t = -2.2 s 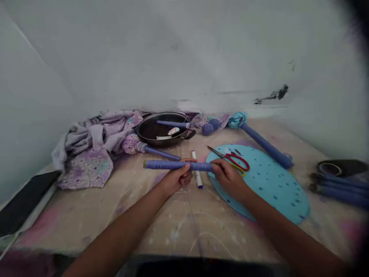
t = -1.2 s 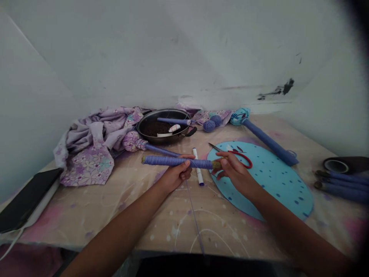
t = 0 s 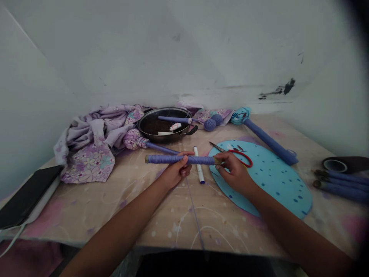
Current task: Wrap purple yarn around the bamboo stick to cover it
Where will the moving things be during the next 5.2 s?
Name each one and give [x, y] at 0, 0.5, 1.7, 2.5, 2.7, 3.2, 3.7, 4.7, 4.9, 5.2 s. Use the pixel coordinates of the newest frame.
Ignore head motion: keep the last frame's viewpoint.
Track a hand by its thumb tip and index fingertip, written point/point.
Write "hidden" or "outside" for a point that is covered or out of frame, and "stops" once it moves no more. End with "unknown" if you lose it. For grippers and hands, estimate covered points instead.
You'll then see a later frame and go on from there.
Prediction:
left hand: [188, 157]/[193, 156] [189, 157]/[195, 157] [190, 158]/[194, 154] [190, 157]/[195, 154] [191, 157]/[195, 155] [191, 158]/[196, 154] [193, 158]/[197, 154] [193, 158]/[198, 155] [196, 161]/[201, 154] [198, 167]/[204, 157]
right hand: [216, 164]/[216, 158] [215, 164]/[215, 159] [216, 161]/[216, 159] [218, 153]/[213, 159] [213, 159]/[215, 157] [213, 159]/[213, 156] [214, 161]/[216, 158] [214, 161]/[214, 153] [218, 154]/[213, 162] [212, 166]/[215, 159]

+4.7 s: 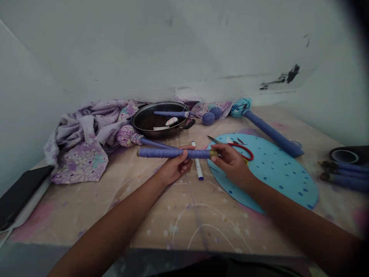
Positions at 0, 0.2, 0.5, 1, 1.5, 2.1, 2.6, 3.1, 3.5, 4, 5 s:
left hand: [189, 152]/[195, 149] [192, 156]/[199, 148] [195, 162]/[202, 152] [190, 157]/[197, 150] [192, 158]/[199, 153] [191, 157]/[198, 151] [189, 157]/[200, 155] [187, 156]/[199, 153] [187, 156]/[199, 152] [192, 161]/[201, 154] [188, 153]/[199, 154]
right hand: [212, 155]/[212, 147] [216, 148]/[212, 156] [211, 161]/[214, 153] [209, 163]/[213, 156] [210, 161]/[210, 157] [211, 156]/[209, 156] [212, 157]/[211, 156] [211, 159]/[212, 157] [210, 158]/[206, 158] [209, 157]/[210, 159] [212, 154]/[207, 156]

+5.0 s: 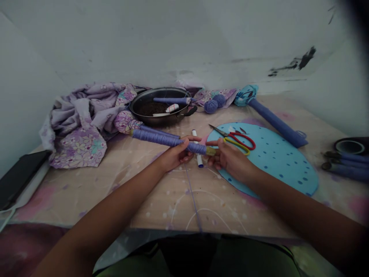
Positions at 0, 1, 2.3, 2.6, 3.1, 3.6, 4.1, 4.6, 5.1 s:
bamboo stick wrapped in purple yarn: [172, 141] [176, 143] [172, 140] [170, 142] [167, 139] [169, 139] [165, 138] [163, 141] [166, 143]
left hand: [188, 140]/[199, 142] [186, 138]/[202, 143] [187, 139]/[197, 131] [188, 138]/[195, 128] [190, 140]/[196, 129] [190, 139]/[197, 131] [191, 140]/[200, 135] [193, 143]/[201, 136] [190, 144]/[196, 143]
right hand: [213, 141]/[207, 144] [213, 155]/[211, 147] [208, 158]/[206, 152] [209, 144]/[206, 155] [208, 146]/[207, 143] [205, 154]/[199, 145] [202, 151]/[203, 150] [204, 144]/[203, 154] [206, 154]/[202, 153]

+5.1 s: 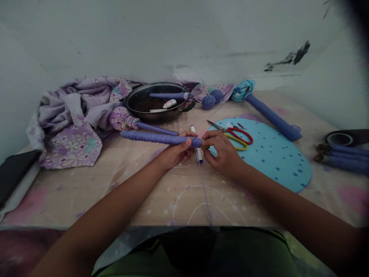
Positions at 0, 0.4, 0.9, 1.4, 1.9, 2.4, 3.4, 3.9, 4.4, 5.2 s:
bamboo stick wrapped in purple yarn: [165, 139] [164, 140] [165, 141] [163, 141] [166, 141] [164, 139] [182, 163] [183, 163] [166, 156] [170, 147]
left hand: [191, 139]/[196, 138] [195, 142]/[192, 139] [196, 143]/[194, 134] [197, 145]/[193, 136] [196, 144]/[190, 137] [195, 144]/[189, 138] [190, 132]/[196, 133] [208, 154]/[205, 146] [190, 155]/[191, 144] [190, 148]/[189, 134]
right hand: [206, 149]/[203, 148] [202, 144]/[208, 138] [206, 136]/[207, 136] [205, 136]/[206, 143] [208, 134]/[206, 141] [205, 136]/[203, 140] [219, 134]/[218, 132] [213, 135]/[210, 142] [209, 149]/[209, 151] [209, 152]/[211, 158]

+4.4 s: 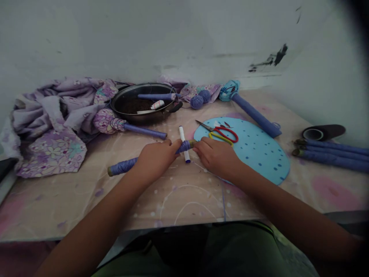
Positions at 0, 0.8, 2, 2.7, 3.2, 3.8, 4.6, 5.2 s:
bamboo stick wrapped in purple yarn: [153, 158] [157, 149] [159, 159] [156, 152] [167, 160] [162, 154] [160, 161] [162, 160]
left hand: [177, 155]/[178, 145] [177, 149]/[176, 135] [181, 161]/[185, 151] [176, 149]/[175, 134] [183, 163]/[190, 153] [180, 153]/[180, 138] [179, 169]/[184, 160] [180, 167]/[185, 158]
right hand: [195, 149]/[196, 151] [193, 152]/[196, 158] [204, 150]/[197, 156] [195, 158]/[193, 159] [202, 153]/[201, 157] [196, 156]/[195, 158] [195, 162]/[196, 164] [197, 159]/[198, 162]

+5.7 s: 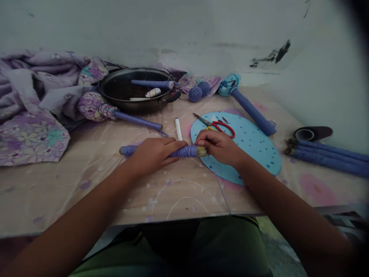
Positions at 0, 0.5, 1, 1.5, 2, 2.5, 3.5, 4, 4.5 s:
bamboo stick wrapped in purple yarn: [163, 151] [140, 141] [157, 146] [155, 147] [150, 144] [168, 153] [154, 141] [151, 138] [158, 143]
left hand: [181, 157]/[185, 144] [167, 137]/[165, 123] [179, 151]/[181, 138] [173, 152]/[179, 148] [170, 142]/[172, 132] [183, 160]/[191, 155] [173, 141]/[171, 130] [169, 140]/[176, 133] [175, 148]/[181, 143]
right hand: [197, 143]/[198, 148] [188, 151]/[181, 153] [199, 144]/[190, 145] [197, 147]/[193, 150] [193, 148]/[194, 150] [197, 140]/[199, 145] [195, 149]/[192, 152] [195, 147]/[191, 148] [196, 144]/[192, 149]

